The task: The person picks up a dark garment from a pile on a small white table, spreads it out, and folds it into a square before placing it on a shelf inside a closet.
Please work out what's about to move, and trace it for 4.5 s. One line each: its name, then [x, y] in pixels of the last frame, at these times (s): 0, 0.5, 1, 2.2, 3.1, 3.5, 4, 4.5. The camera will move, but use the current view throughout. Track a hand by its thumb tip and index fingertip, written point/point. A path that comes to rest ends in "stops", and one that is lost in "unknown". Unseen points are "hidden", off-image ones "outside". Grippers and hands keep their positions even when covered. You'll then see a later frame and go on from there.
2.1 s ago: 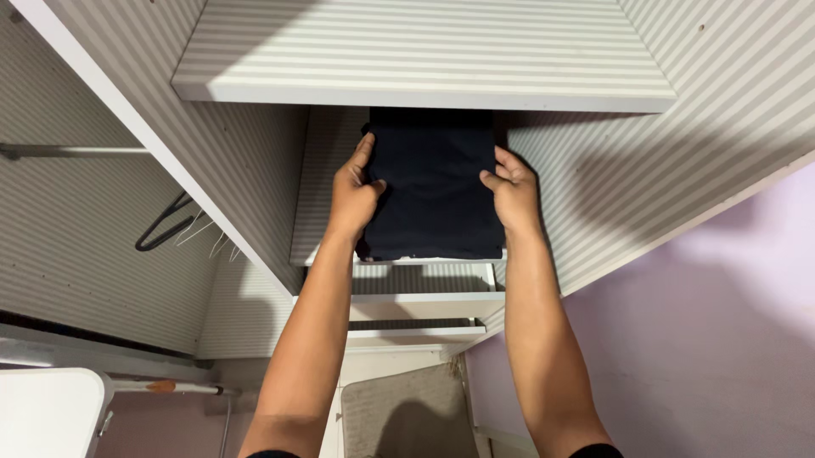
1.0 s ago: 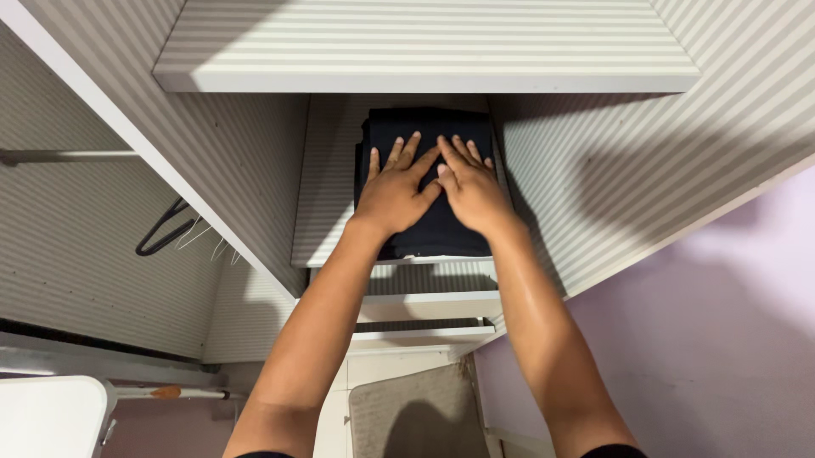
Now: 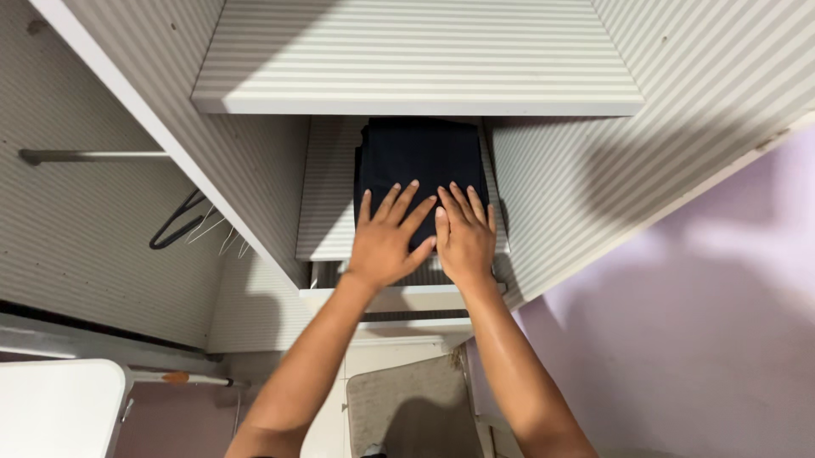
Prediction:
folded dark navy garment: [422, 176] [437, 181] [442, 185] [428, 164] [428, 164] [428, 164] [428, 164] hidden
left hand: [435, 241]/[430, 197] [423, 263]/[425, 195] [407, 281]/[388, 212] outside outside outside outside outside
right hand: [440, 210]/[441, 190] [462, 260]/[470, 200] [481, 277]/[497, 217] outside outside outside outside outside

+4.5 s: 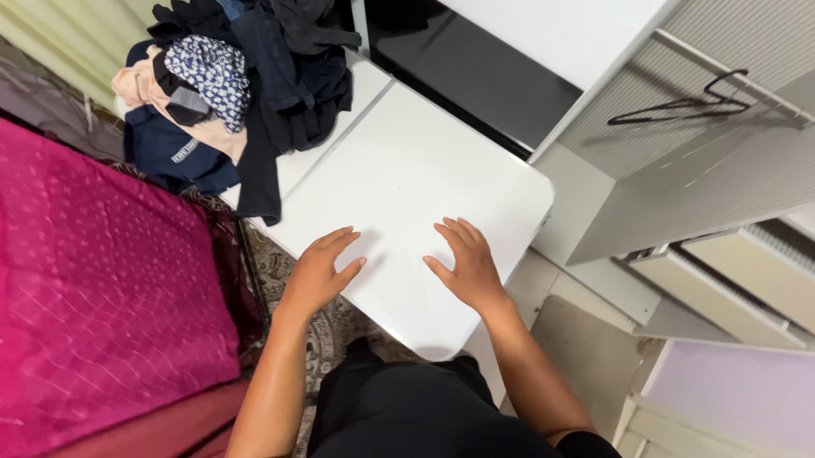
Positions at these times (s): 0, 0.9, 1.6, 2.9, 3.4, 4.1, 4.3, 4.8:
left hand: [363, 262]/[358, 235] [228, 205]/[225, 181] [200, 122]/[197, 103] [199, 72]/[195, 42] [225, 79]/[219, 29] outside outside outside
right hand: [427, 260]/[437, 227] [290, 202]/[299, 169] [261, 118]/[268, 89] [207, 61]/[223, 20] [225, 20]/outside outside outside [287, 12]/outside

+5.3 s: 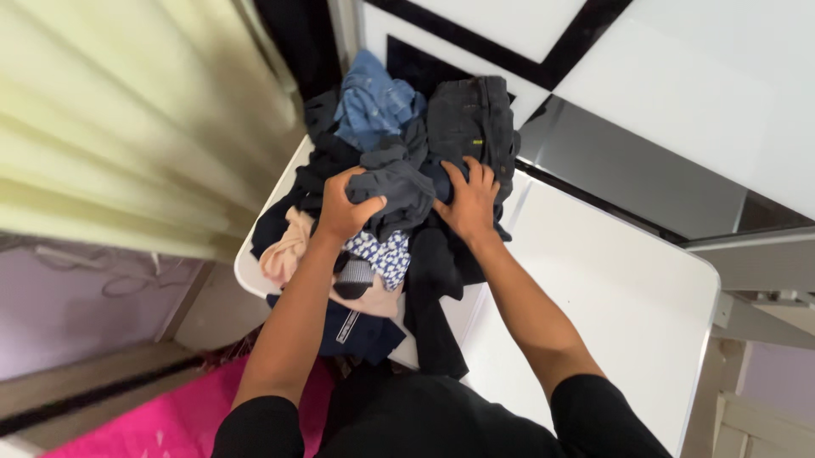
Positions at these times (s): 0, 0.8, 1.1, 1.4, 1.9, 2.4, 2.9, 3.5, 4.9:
dark gray T-shirt with yellow label: [393, 190] [423, 255] [459, 299] [504, 296] [558, 321] [566, 342] [570, 359] [625, 350] [643, 341]
left hand: [382, 202]/[374, 192] [412, 295]/[405, 246] [445, 294]/[447, 267] [495, 306]/[489, 271] [524, 305]/[523, 294] [549, 342]/[542, 315] [566, 346]/[551, 337] [619, 301]/[601, 305] [727, 353]/[708, 348]
right hand: [435, 204]/[445, 164] [456, 262]/[453, 253] [511, 313]/[507, 297] [520, 319]/[523, 302] [607, 313]/[618, 301] [555, 331]/[561, 328] [572, 342]/[590, 350] [699, 368]/[704, 375] [629, 366]/[619, 350]

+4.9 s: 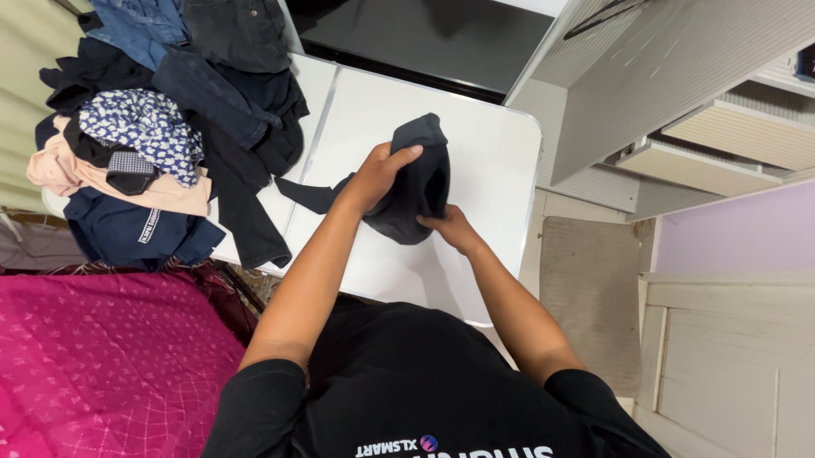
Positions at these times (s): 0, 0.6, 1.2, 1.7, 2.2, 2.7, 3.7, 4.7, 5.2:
dark gray T-shirt with yellow label: [413, 184] [397, 201] [393, 203] [401, 204] [398, 204] [400, 218] [417, 169] [425, 164] [428, 154]
left hand: [415, 150]/[423, 158] [331, 164]/[330, 166] [385, 195]/[380, 188] [333, 186]/[345, 173] [335, 168]/[339, 163] [339, 193]/[344, 178] [349, 86]/[362, 74] [409, 149]/[414, 120] [411, 151]/[412, 111]
right hand: [423, 218]/[423, 210] [462, 194]/[478, 195] [429, 205]/[448, 200] [488, 188]/[488, 205] [473, 213]/[469, 216] [473, 236]/[482, 235] [520, 155]/[528, 150] [520, 146]/[533, 145] [545, 130]/[554, 129]

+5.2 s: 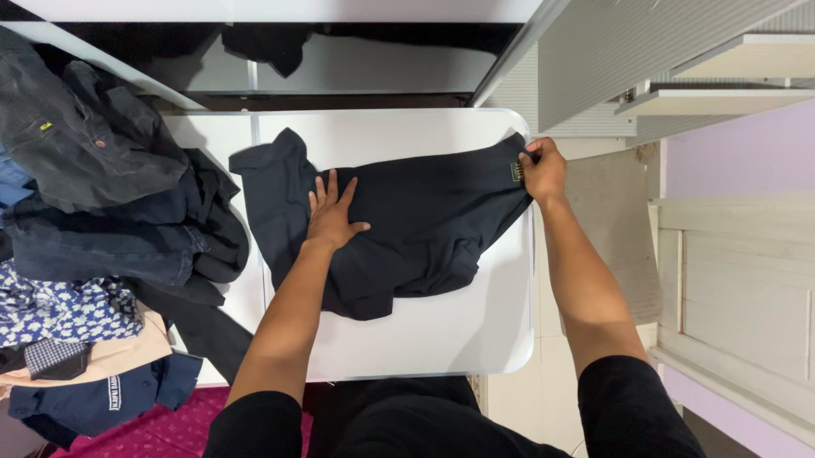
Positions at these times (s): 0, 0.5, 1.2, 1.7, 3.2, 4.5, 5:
dark gray T-shirt with yellow label: [388, 224] [384, 213] [375, 219] [368, 225] [377, 232] [362, 249] [369, 259]
left hand: [368, 229]/[354, 178] [386, 239]/[364, 201] [376, 261]/[368, 241] [363, 306]/[359, 297] [324, 286]/[306, 265] [283, 324]/[278, 315] [345, 361]/[339, 347]
right hand: [521, 154]/[531, 150] [462, 207]/[480, 178] [463, 234]/[477, 205] [445, 274]/[458, 269] [495, 294]/[501, 270] [330, 318]/[345, 317] [355, 343]/[362, 342]

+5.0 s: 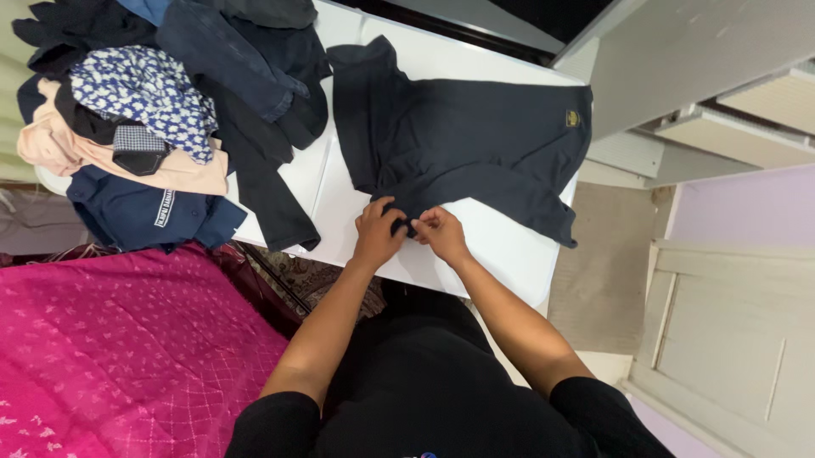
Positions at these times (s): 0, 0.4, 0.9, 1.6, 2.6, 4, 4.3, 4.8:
dark gray T-shirt with yellow label: [458, 142] [463, 150] [467, 163] [465, 160] [443, 167] [467, 175] [471, 188] [477, 191]
left hand: [405, 231]/[405, 215] [394, 221]/[394, 216] [410, 238]/[412, 232] [390, 216]/[381, 211] [362, 225]/[355, 219] [398, 243]/[384, 232] [381, 264]/[382, 256] [459, 280]/[458, 263]
right hand: [415, 221]/[421, 223] [471, 226]/[480, 215] [511, 252]/[521, 241] [442, 211]/[445, 207] [442, 239]/[443, 225] [558, 254]/[569, 261] [568, 263]/[580, 271] [565, 276]/[573, 273]

